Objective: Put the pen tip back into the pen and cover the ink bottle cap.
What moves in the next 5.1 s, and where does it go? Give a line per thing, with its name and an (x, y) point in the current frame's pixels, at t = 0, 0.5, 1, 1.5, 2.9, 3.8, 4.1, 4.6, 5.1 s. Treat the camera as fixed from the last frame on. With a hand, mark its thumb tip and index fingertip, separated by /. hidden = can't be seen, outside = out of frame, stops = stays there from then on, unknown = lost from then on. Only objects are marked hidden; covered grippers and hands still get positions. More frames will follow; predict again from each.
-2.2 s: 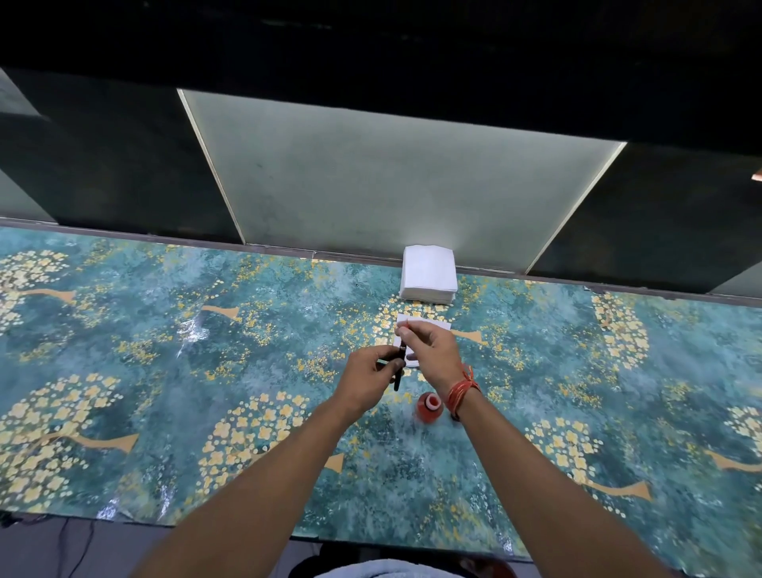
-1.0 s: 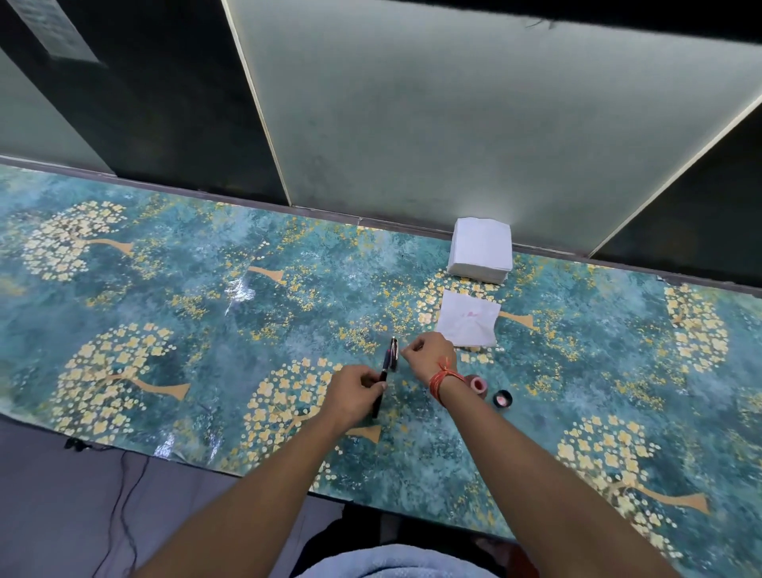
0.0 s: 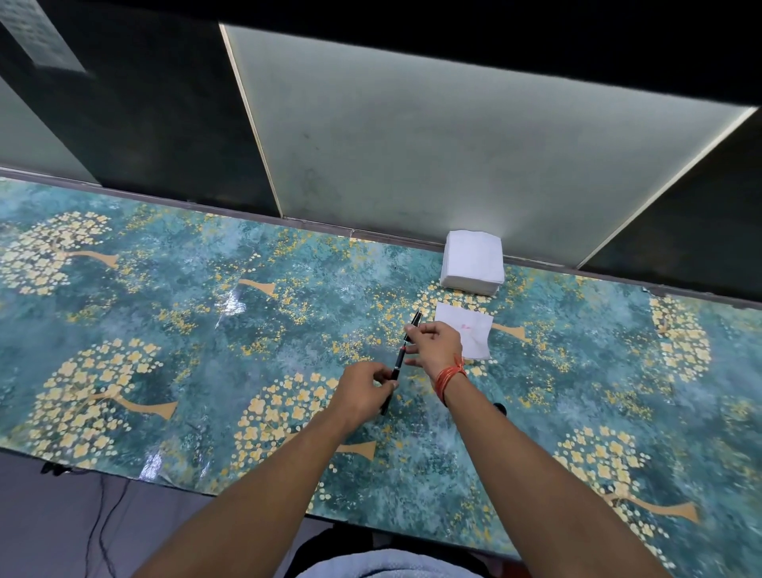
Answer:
black fountain pen: (396, 371) (401, 364) (416, 333) (419, 326) stops
black pen cap: (414, 323) (408, 335) (419, 309) stops
black ink bottle cap: (500, 409) (500, 409) hidden hidden (476, 401) stops
left hand: (395, 378)/(393, 377) (403, 366)/(403, 363) (406, 354)/(400, 349) (400, 361)/(398, 362) (471, 417)/(470, 401) (470, 418)/(467, 404) (471, 417)/(467, 406) (467, 410)/(466, 402) (454, 393)/(453, 377)
right hand: (407, 327)/(415, 334) (401, 344)/(411, 345) (409, 320)/(419, 320) (410, 316)/(422, 324) (476, 406)/(473, 395) (477, 420)/(494, 423) (483, 414)/(494, 418) (473, 403)/(480, 402) (468, 408)/(478, 393)

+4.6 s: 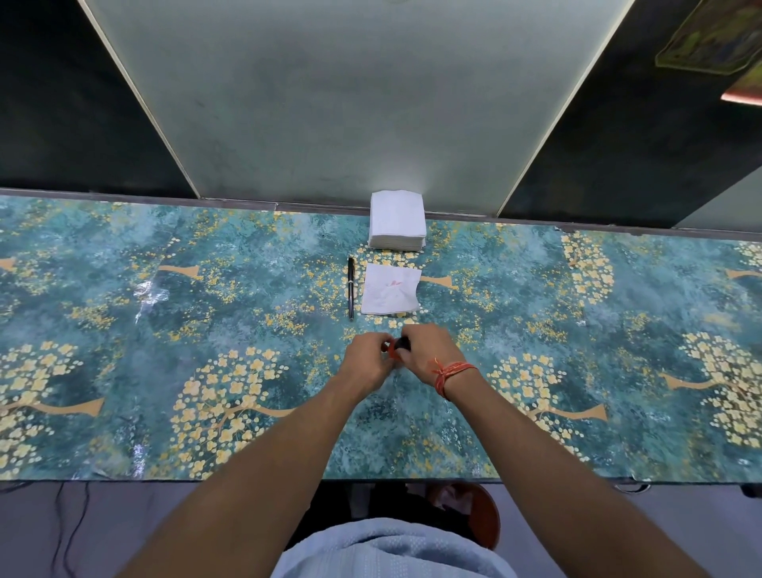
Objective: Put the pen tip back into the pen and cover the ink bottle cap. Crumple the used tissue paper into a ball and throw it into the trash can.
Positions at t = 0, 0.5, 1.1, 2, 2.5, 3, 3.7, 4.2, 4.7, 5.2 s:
black fountain pen: (351, 288) (351, 288) (351, 288) (361, 291) (373, 285) stops
black pen cap: (351, 268) (351, 268) (351, 268) (352, 267) (373, 270) stops
red ink bottle: (394, 352) (399, 353) (411, 352) (405, 276) stops
black ink bottle cap: (402, 343) (403, 346) (416, 343) (409, 265) stops
ink-stained white tissue: (391, 290) (391, 290) (397, 284) (350, 314) (366, 315) (373, 312) (364, 297) (366, 295) (361, 310) (359, 330)
left hand: (397, 355)/(397, 349) (384, 342)/(381, 328) (385, 278)/(387, 292) (357, 278)/(342, 290) (372, 294)/(364, 295) (386, 285)/(370, 294) (345, 264)/(353, 265) (358, 301)/(344, 273) (339, 309)/(342, 301) (365, 323)/(369, 319)
right hand: (399, 347)/(407, 346) (396, 353)/(406, 339) (411, 353)/(410, 340) (401, 270)/(404, 266) (400, 266)/(402, 263) (401, 266)/(405, 267) (370, 286)/(371, 298) (390, 290)/(390, 286) (390, 301)/(387, 294) (388, 313)/(380, 307)

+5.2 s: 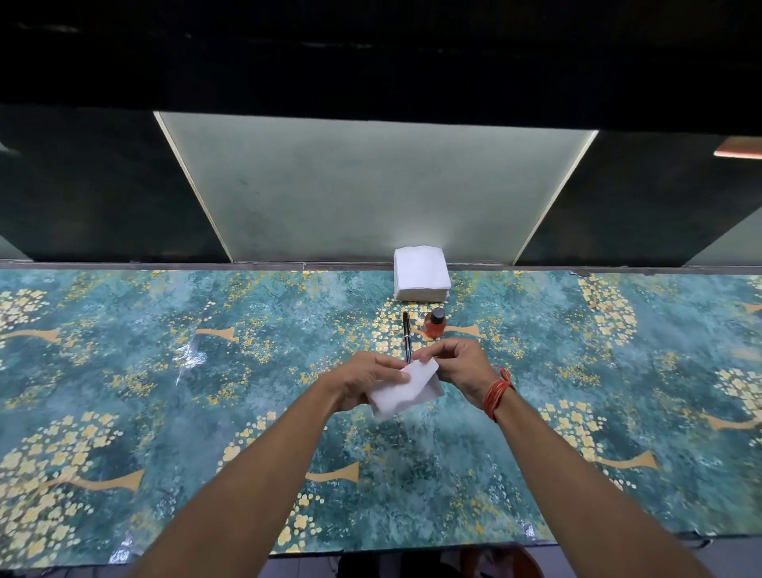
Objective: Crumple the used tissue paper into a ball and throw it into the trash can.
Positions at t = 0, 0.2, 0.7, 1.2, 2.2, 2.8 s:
ink-stained white tissue: (405, 387) (409, 374) (428, 407) (483, 476) outside outside
left hand: (408, 379)/(409, 374) (408, 370)/(408, 364) (420, 405)/(422, 395) (473, 482)/(476, 459) outside outside
right hand: (427, 367)/(420, 362) (423, 358)/(422, 360) (437, 407)/(439, 400) (507, 454)/(499, 449) outside outside

